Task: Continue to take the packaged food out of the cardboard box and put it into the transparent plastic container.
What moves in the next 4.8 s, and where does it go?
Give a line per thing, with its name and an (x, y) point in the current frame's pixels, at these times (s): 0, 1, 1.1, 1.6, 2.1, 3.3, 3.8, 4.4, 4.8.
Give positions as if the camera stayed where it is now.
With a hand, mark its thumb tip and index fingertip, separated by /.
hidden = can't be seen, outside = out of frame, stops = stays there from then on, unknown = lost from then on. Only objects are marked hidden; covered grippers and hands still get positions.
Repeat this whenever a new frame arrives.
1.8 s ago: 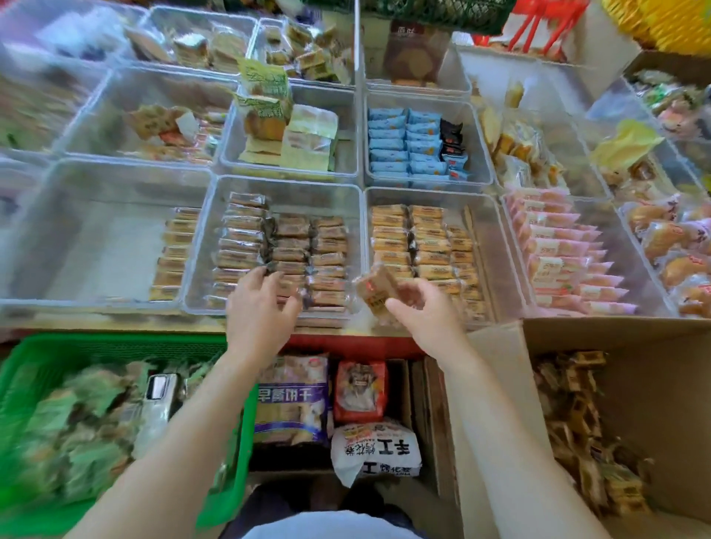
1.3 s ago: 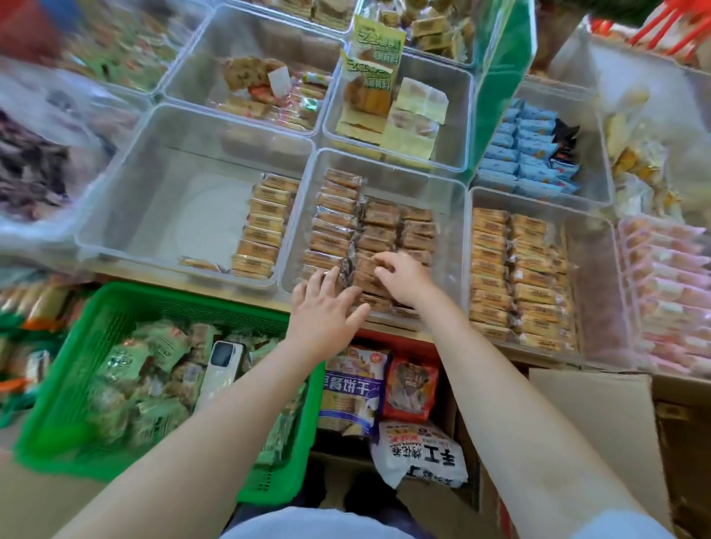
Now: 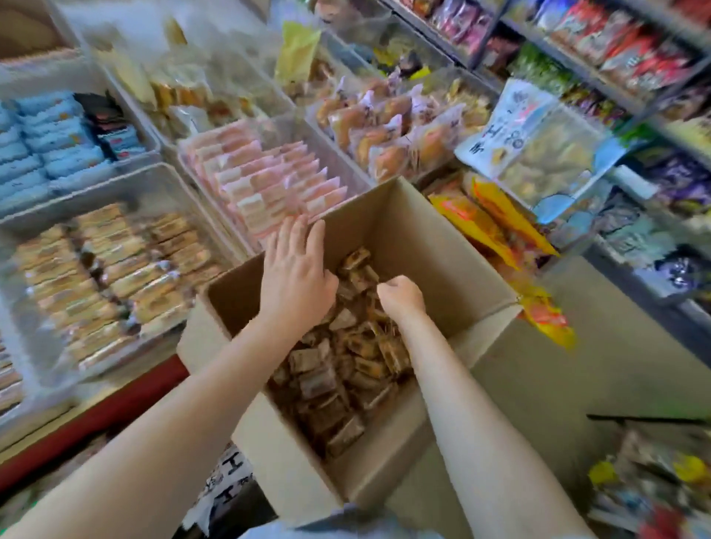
golden wrapped cake packet: hidden (355, 301) (341, 278) (66, 351) outside outside stops
golden wrapped cake packet: hidden hidden hidden hidden hidden hidden hidden (355, 257) (324, 248)
open cardboard box: (355, 345) (361, 332) (361, 332) (361, 332) (361, 332) (361, 332) (359, 332) (367, 337) (356, 323)
left hand: (321, 268)/(311, 221) (336, 265)/(337, 248) (323, 253)/(333, 248) (57, 348)/(61, 342) outside outside (302, 266)/(296, 217) (310, 265)/(296, 216) (314, 248)/(302, 213)
right hand: (380, 285)/(382, 287) (355, 306)/(348, 292) (343, 279)/(323, 279) (68, 321)/(66, 332) outside outside (378, 271)/(383, 266) (357, 244)/(351, 256) (327, 225)/(325, 239)

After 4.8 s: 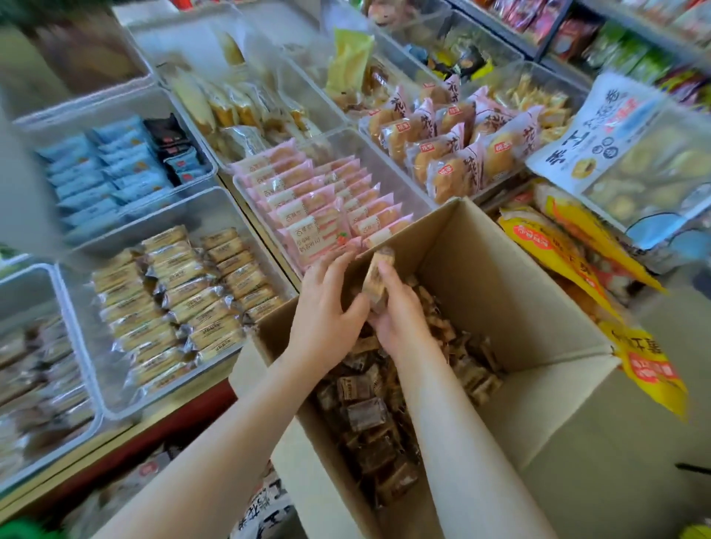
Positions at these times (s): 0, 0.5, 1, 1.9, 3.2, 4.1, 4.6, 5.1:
golden wrapped cake packet: (378, 279) outside outside hidden hidden outside stops
brown wrapped cake packet: hidden hidden hidden hidden (347, 404) outside outside outside
open cardboard box: (422, 367) (422, 367) (422, 367) (422, 367) (442, 357) (395, 349) stops
left hand: (368, 286)/(356, 245) outside outside (65, 437)/(79, 425) (290, 375)/(268, 326) outside outside (15, 451)/(35, 431)
right hand: (382, 257)/(378, 267) outside outside (139, 403)/(124, 393) (342, 407)/(345, 382) outside/(0, 428) outside (86, 388)/(60, 394)

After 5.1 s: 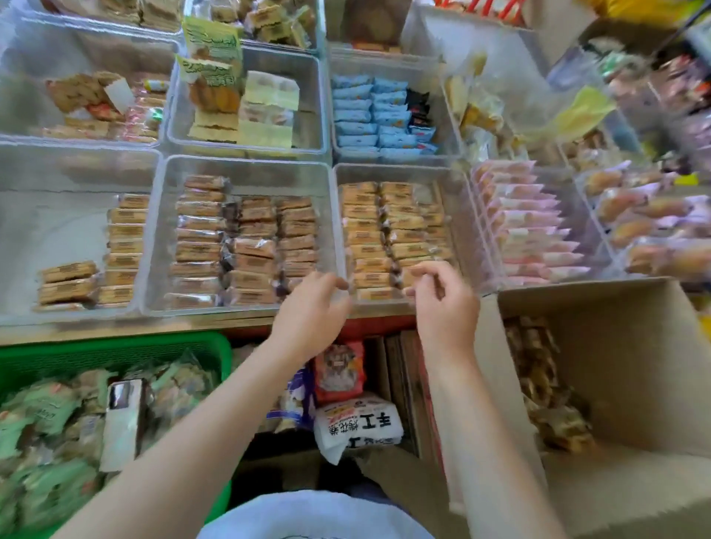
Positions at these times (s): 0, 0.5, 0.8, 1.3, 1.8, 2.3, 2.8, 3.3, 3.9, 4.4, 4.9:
brown wrapped cake packet: hidden hidden hidden (531, 319) (325, 300) (248, 227) stops
golden wrapped cake packet: hidden hidden hidden hidden hidden hidden hidden hidden hidden (509, 309) (79, 270)
open cardboard box: (589, 395) (615, 398) (589, 397) (561, 383) (561, 383) (561, 383) (561, 383) (551, 389) (525, 390) (539, 374) (539, 374)
left hand: (334, 290)/(331, 283) (514, 363)/(483, 308) (502, 363)/(480, 312) (537, 364)/(527, 291) (315, 275)/(319, 284) (240, 310)/(227, 278) (236, 308)/(225, 283) (533, 334)/(484, 294) (500, 327)/(500, 287) (526, 327)/(525, 299) (66, 272)/(78, 265)
right hand: (414, 275)/(397, 270) (487, 361)/(481, 364) (450, 373)/(454, 367) (548, 309)/(535, 295) (342, 292)/(343, 292) (265, 231)/(261, 219) (299, 273)/(285, 275) (562, 337)/(549, 338) (498, 342)/(490, 338) (555, 293)/(518, 296) (105, 280)/(121, 269)

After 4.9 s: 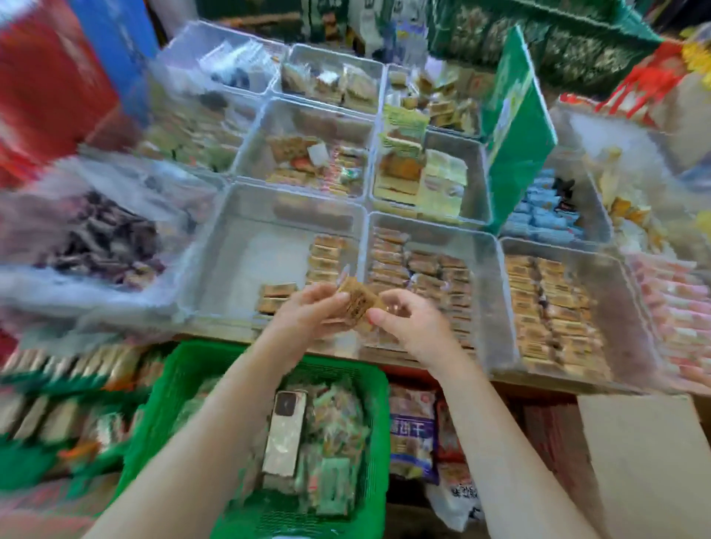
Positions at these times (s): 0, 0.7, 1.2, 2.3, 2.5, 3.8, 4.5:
golden wrapped cake packet: (358, 301) (275, 271) (284, 284) hidden hidden hidden (283, 285)
golden wrapped cake packet: hidden hidden hidden hidden hidden outside (276, 252)
open cardboard box: (644, 472) (644, 472) (644, 472) (644, 472) (616, 509) (664, 480) (664, 480)
left hand: (354, 302)/(359, 298) (253, 257)/(263, 275) (265, 259)/(272, 279) (653, 379)/(657, 384) outside outside (237, 269)/(243, 269)
right hand: (376, 313)/(379, 305) (279, 272)/(278, 260) (298, 282)/(296, 277) outside outside outside/(704, 386) (299, 276)/(307, 264)

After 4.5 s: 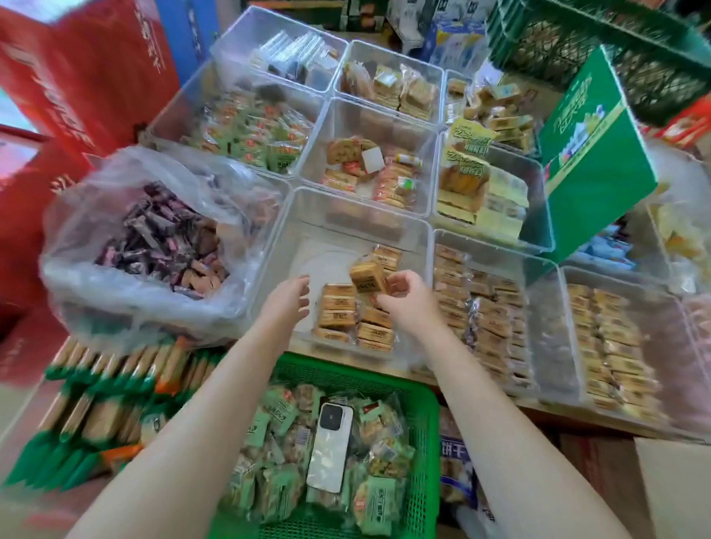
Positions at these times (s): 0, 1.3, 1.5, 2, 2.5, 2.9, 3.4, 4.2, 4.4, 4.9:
golden wrapped cake packet: (368, 277) (341, 288) (339, 287) (342, 281) stops
golden wrapped cake packet: hidden hidden hidden hidden hidden hidden hidden outside outside (380, 290)
open cardboard box: (672, 491) (672, 491) (672, 491) (672, 491) (672, 491) outside outside (703, 522) stops
left hand: (309, 283)/(310, 282) (322, 314)/(314, 300) (327, 319)/(317, 288) (325, 311)/(318, 299) (632, 374)/(633, 373) outside outside outside outside (349, 291)/(347, 272)
right hand: (376, 298)/(383, 285) (356, 281)/(353, 286) (350, 281)/(347, 280) (361, 275)/(352, 271) outside outside (707, 509)/outside outside outside (384, 307)/(384, 292)

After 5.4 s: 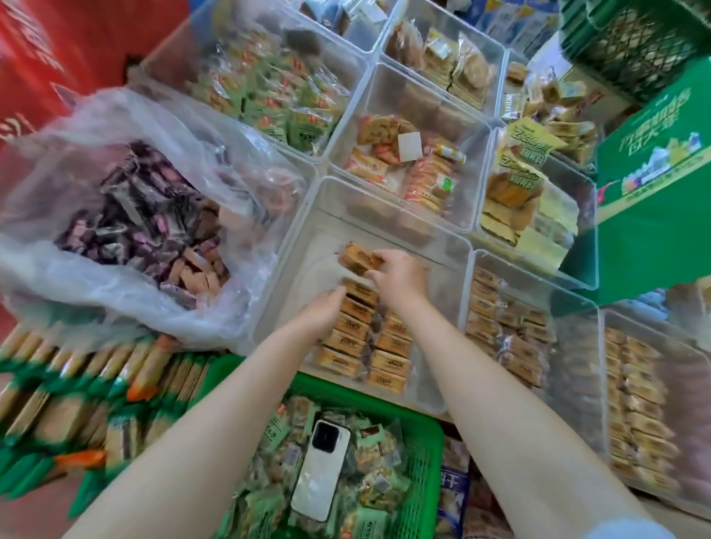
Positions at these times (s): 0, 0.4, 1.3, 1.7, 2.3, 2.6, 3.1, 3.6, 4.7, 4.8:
golden wrapped cake packet: (359, 260) (358, 279) (368, 281) stops
golden wrapped cake packet: hidden hidden hidden hidden outside (705, 537) outside (498, 379) (368, 266) (366, 266)
left hand: (342, 285)/(351, 308) (347, 282)/(353, 296) (627, 444)/(628, 448) outside outside outside outside (475, 380)/(470, 365) (349, 261)/(345, 266) (356, 259)/(342, 250)
right hand: (370, 269)/(373, 252) (380, 290)/(366, 263) outside/(706, 488) outside outside outside/(700, 535) outside (529, 395)/(526, 385) (380, 271)/(372, 255) (383, 271)/(372, 260)

